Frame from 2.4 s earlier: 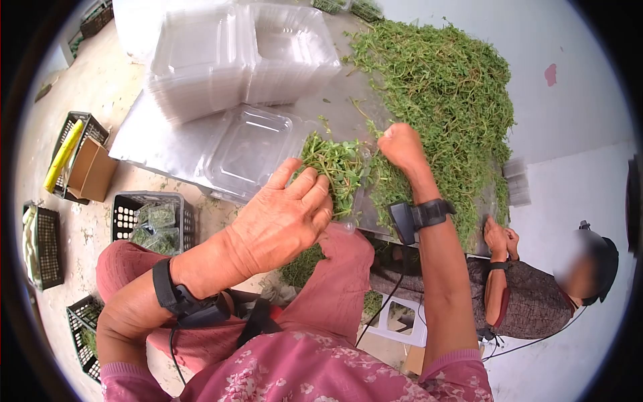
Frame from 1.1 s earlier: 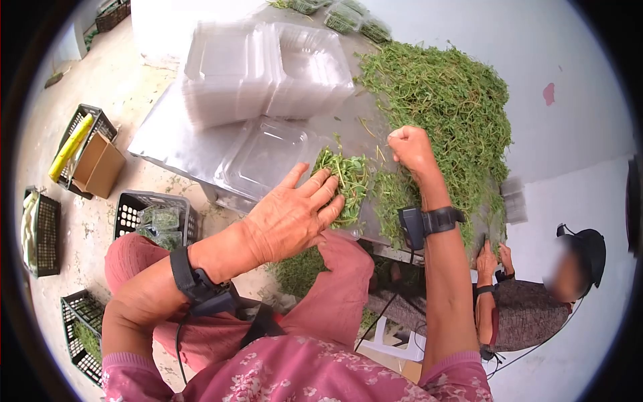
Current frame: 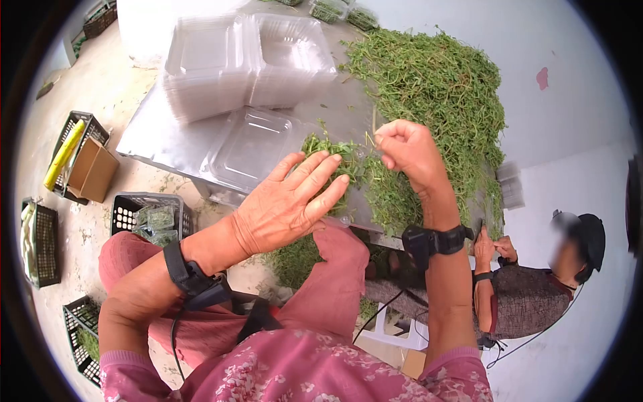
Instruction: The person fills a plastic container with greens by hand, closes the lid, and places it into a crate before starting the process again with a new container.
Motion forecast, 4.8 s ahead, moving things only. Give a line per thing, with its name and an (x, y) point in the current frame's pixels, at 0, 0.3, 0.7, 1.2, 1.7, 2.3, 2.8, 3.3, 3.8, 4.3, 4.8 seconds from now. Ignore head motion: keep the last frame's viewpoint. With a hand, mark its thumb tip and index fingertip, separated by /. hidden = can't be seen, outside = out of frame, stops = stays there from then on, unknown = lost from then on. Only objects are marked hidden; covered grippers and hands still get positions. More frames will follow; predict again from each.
small bunch of leafy greens: hidden hidden hidden (422, 175) (334, 164) (328, 172) hidden hidden hidden hidden hidden
long pale plant stem: hidden hidden hidden hidden hidden hidden hidden (340, 132) (352, 141) (359, 129) (343, 147)
left hand: (313, 229)/(343, 179) (307, 227)/(332, 186) (312, 222)/(331, 184) (311, 230)/(334, 184) (287, 148)/(293, 118) (320, 218)/(326, 180) (316, 236)/(321, 191) (308, 234)/(321, 190) (304, 233)/(317, 193) (305, 232)/(319, 190) (310, 213)/(319, 193)
right hand: (374, 137)/(374, 138) (396, 166)/(397, 168) (402, 212)/(407, 203) (412, 177)/(417, 181) (341, 162)/(341, 163) (335, 180)/(330, 178) (330, 135)/(338, 137) (342, 129)/(346, 127) (366, 115)/(369, 117) (394, 101)/(395, 104) (350, 139)/(352, 137)

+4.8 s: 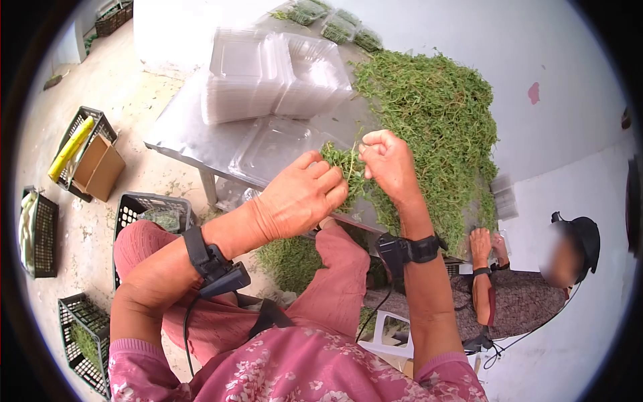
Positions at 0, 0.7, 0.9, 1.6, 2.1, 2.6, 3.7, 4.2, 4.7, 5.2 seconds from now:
long pale plant stem: (356, 153) (350, 169) hidden hidden hidden hidden hidden hidden hidden hidden
leafy green sprig: hidden hidden hidden hidden hidden hidden hidden hidden (425, 162) (391, 142)
left hand: (329, 207)/(338, 189) (328, 221)/(337, 201) (325, 228)/(338, 200) (333, 225)/(343, 197) (339, 228)/(358, 193) (328, 205)/(347, 181) (327, 197)/(345, 181) (329, 197)/(345, 180) (324, 206)/(342, 182) (319, 203)/(335, 177)
right hand: (362, 146)/(364, 145) (352, 162)/(358, 163) (369, 165)/(375, 164) (348, 172)/(348, 172) (406, 175)/(408, 176) (415, 209)/(418, 214) (422, 171)/(423, 175) (407, 188)/(415, 187) (423, 162)/(427, 165) (389, 146)/(393, 147)

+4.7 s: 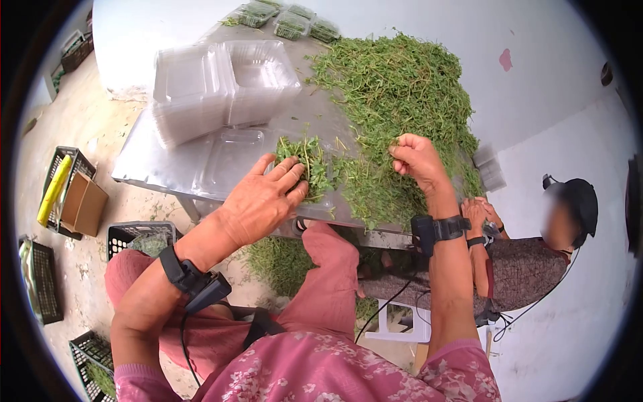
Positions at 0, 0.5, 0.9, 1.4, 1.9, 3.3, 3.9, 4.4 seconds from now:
leafy green sprig: (392, 147) (346, 134) (311, 161) hidden hidden hidden hidden hidden
left hand: (289, 210)/(303, 183) (283, 209)/(294, 179) (277, 195)/(284, 172) (292, 206)/(301, 171) (289, 217)/(301, 181) (290, 214)/(300, 174) (298, 215)/(308, 169) (294, 220)/(308, 183)
right hand: (390, 147)/(394, 149) (345, 138)/(349, 138) (311, 166)/(315, 161) (317, 147)/(322, 132) (329, 158)/(333, 152) (325, 173)/(326, 171) (316, 181)/(317, 179) (311, 163)/(307, 162)

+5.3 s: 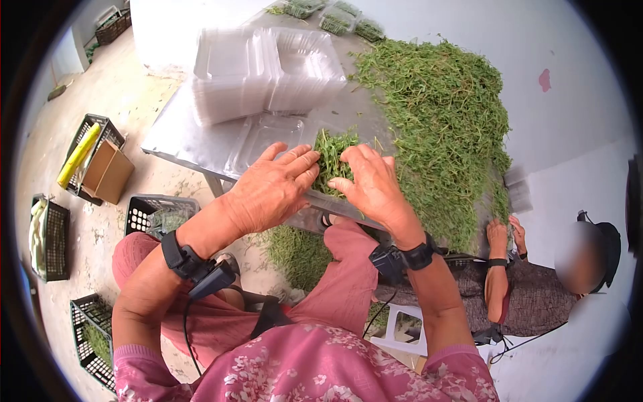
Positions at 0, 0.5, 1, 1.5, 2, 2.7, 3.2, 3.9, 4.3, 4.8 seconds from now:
right hand: (334, 183)/(347, 163) (334, 183)/(345, 161) (334, 181)/(345, 162) (333, 182)/(344, 159) (347, 165)/(350, 149) (366, 151)/(358, 140) (400, 164)/(413, 174) (415, 151)/(415, 145) (414, 150)/(412, 141) (413, 145)/(411, 138)

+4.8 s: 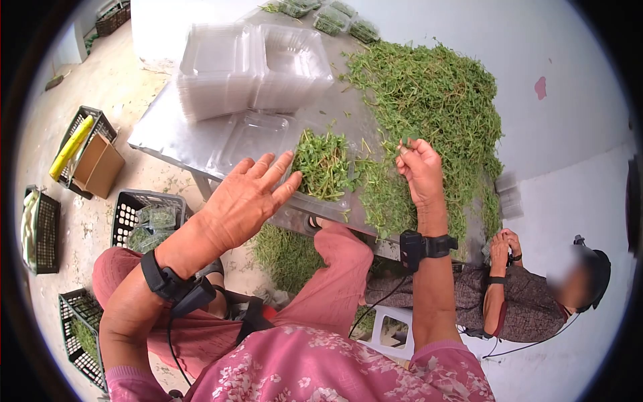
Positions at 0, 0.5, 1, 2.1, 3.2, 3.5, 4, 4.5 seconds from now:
small green sprig with a broad leaf: hidden hidden (391, 152) (320, 176) (319, 165) (327, 158) hidden hidden
left hand: (271, 202)/(294, 172) (271, 203)/(293, 173) (274, 202)/(295, 173) (296, 166)/(292, 162) (282, 167)/(291, 146) (283, 172)/(292, 152) (289, 209)/(270, 221) (254, 163)/(261, 198)
right hand: (401, 147)/(399, 140) (374, 164)/(374, 158) (393, 158)/(399, 156) (322, 192)/(333, 190) (319, 169)/(323, 162) (329, 165)/(335, 155) (315, 161)/(318, 151) (326, 159)/(332, 143)

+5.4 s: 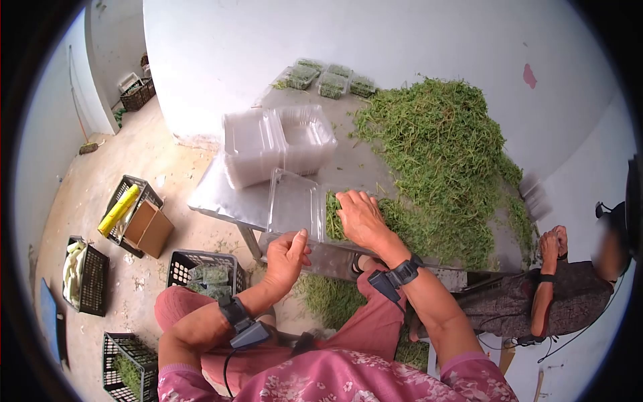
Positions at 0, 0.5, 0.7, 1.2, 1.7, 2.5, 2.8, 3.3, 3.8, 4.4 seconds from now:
clear plastic clamshell container: (320, 211) (342, 206) (349, 213) (348, 214) (355, 223) (360, 330) stops
left hand: (304, 231)/(309, 240) (329, 244)/(323, 208) (333, 248)/(336, 214) (338, 254)/(338, 222) (341, 239)/(327, 209) (346, 301)/(331, 313) (342, 303)/(330, 315) (344, 305)/(332, 313) (344, 302)/(335, 309) (343, 306)/(334, 304)
right hand: (341, 213)/(340, 196) (364, 198)/(354, 184) (388, 190)/(381, 185) (373, 222)/(370, 223) (386, 226)/(381, 224) (381, 306)/(378, 307) (379, 306)/(374, 306) (383, 307)/(382, 306) (387, 306)/(388, 310) (390, 307)/(392, 312)

